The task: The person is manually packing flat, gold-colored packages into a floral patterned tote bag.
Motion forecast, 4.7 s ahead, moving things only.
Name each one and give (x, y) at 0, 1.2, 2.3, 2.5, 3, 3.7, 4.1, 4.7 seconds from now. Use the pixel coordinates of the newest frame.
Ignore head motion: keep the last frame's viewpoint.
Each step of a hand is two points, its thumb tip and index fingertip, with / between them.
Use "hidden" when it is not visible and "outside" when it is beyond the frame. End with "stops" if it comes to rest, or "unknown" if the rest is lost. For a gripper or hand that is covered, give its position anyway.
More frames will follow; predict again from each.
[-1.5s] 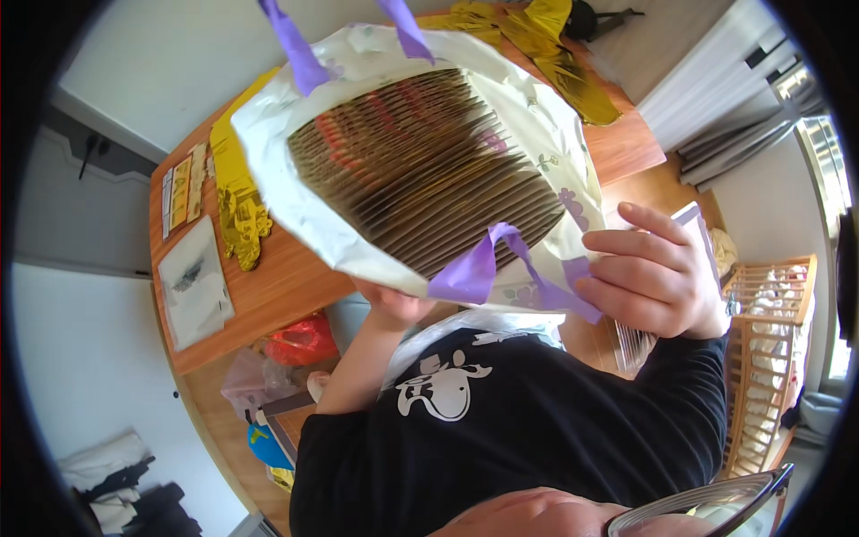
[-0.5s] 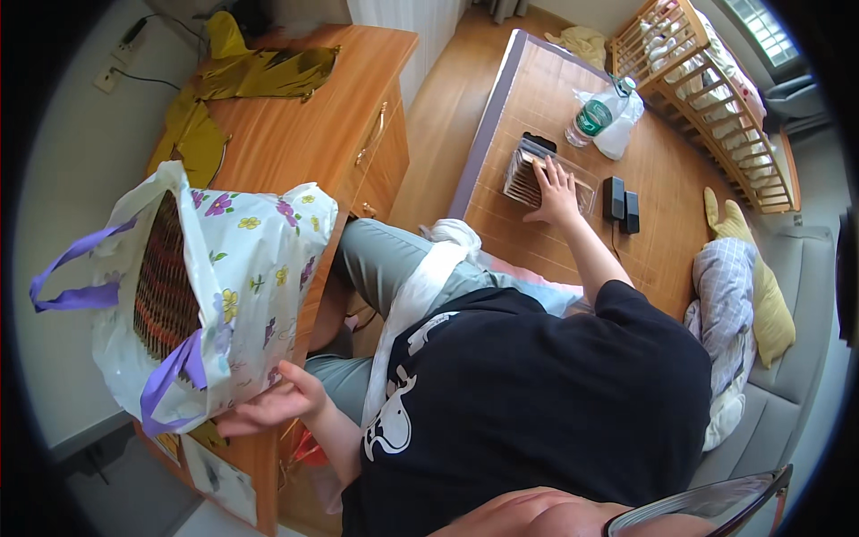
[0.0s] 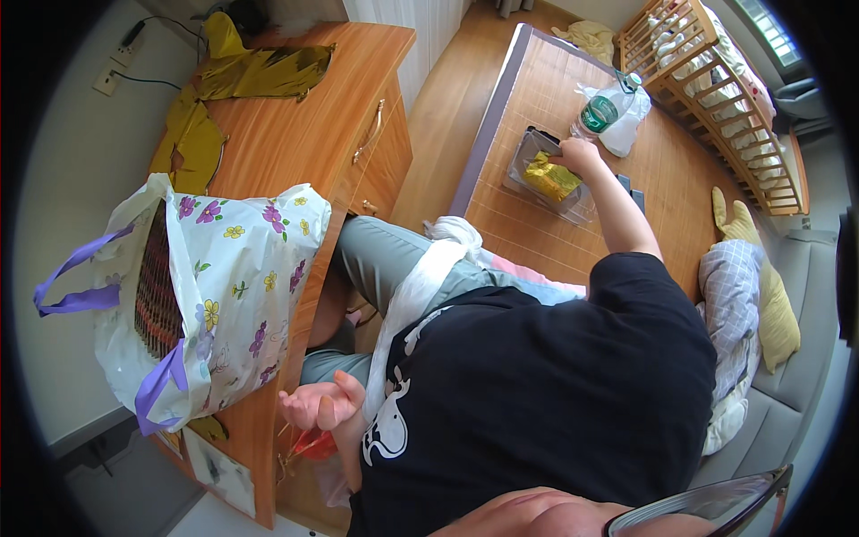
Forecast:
floral tote bag with purple handles: (212, 298) (212, 298) (212, 298) (212, 298) (233, 297) (245, 274) (242, 274) (232, 283)
stack of flat gold balloon packages: (550, 175) (350, 357) outside (76, 428) (146, 174) (125, 238) (130, 284) (134, 290)
left hand: (333, 372)/(329, 395) (376, 242)/(411, 226) (320, 489)/(326, 415) (86, 394)/(76, 362) (188, 298)/(182, 294) (173, 284)/(171, 248) (218, 320)/(219, 283) (192, 361)/(195, 356)
right hand: (552, 161)/(567, 154) (479, 201)/(448, 124) (394, 220)/(350, 221) (243, 175)/(224, 187) (110, 65)/(112, 78) (101, 204)/(111, 191) (159, 193)/(159, 178) (154, 212)/(155, 181)

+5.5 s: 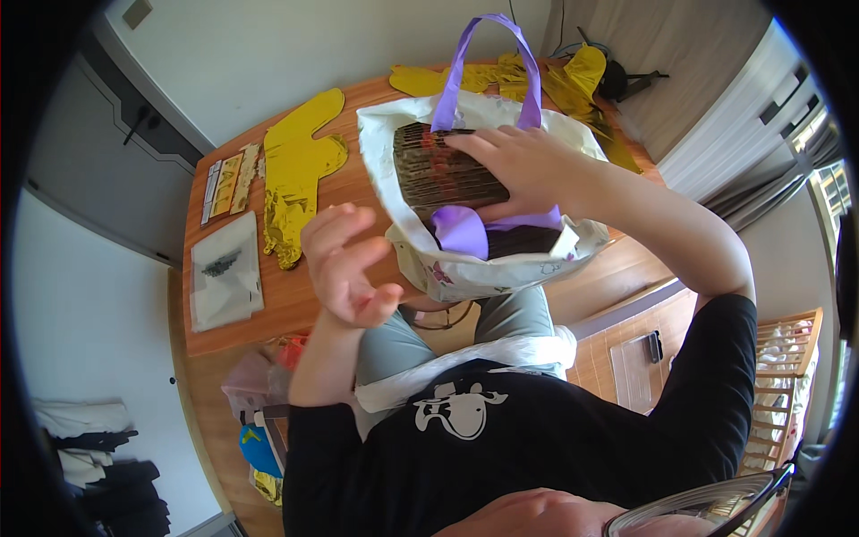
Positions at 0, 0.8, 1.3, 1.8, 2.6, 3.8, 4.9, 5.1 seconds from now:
left hand: (423, 303)/(415, 245) (399, 223)/(403, 189) (406, 214)/(410, 189) (397, 204)/(423, 184) (423, 210)/(434, 190) (391, 180)/(403, 147) (442, 221)/(446, 198) (411, 207)/(432, 193)
right hand: (475, 215)/(458, 151) (442, 227)/(405, 146) (450, 231)/(411, 152) (482, 204)/(473, 134) (459, 203)/(437, 138) (468, 213)/(453, 134) (592, 169)/(563, 159) (592, 167)/(557, 159)

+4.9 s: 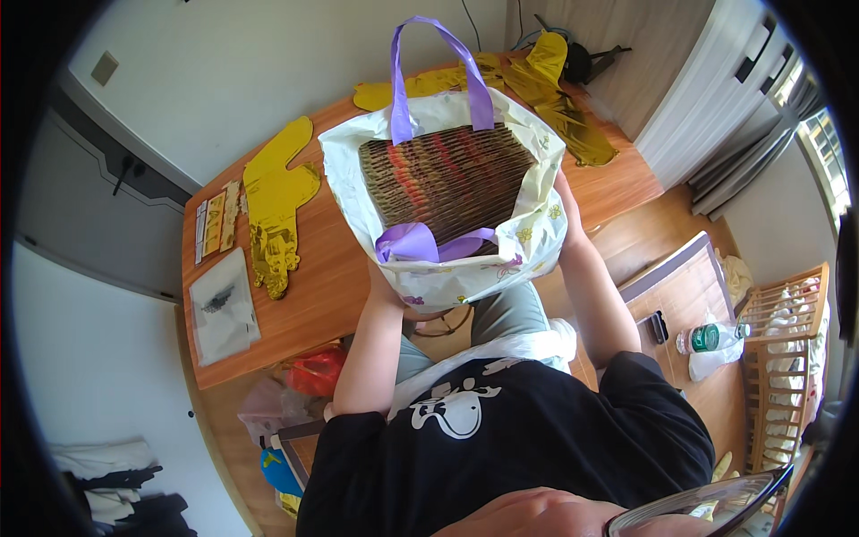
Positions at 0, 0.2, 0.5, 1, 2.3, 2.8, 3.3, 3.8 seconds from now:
floral tote bag with purple handles: (447, 201) (446, 202) (445, 205) (448, 204) (445, 200) (449, 203) (447, 206) (455, 225)
left hand: (411, 237)/(413, 213) (379, 228)/(399, 210) (338, 269)/(366, 225) (334, 238)/(352, 199) (366, 180)/(382, 166) (304, 187)/(318, 148) (414, 79)/(393, 73) (471, 58)/(468, 82)
right hand: (551, 160)/(521, 154) (551, 157)/(516, 155) (574, 192)/(529, 178) (581, 163)/(536, 147) (530, 134)/(502, 138) (598, 102)/(564, 82) (467, 260)/(499, 247) (439, 80)/(427, 20)

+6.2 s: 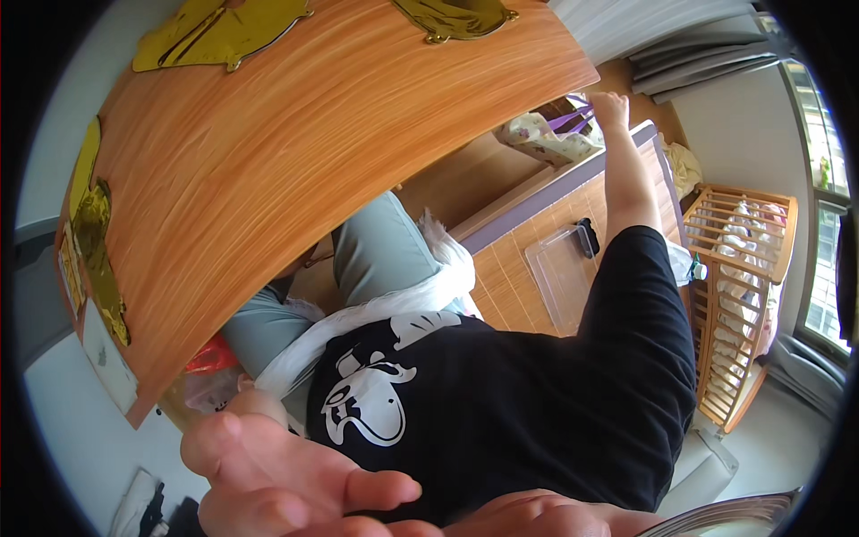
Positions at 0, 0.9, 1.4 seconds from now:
floral tote bag with purple handles: (548, 137) (508, 150) (480, 189)
right hand: (596, 99)/(593, 104) (522, 146)/(522, 142) (419, 291)/(411, 249)

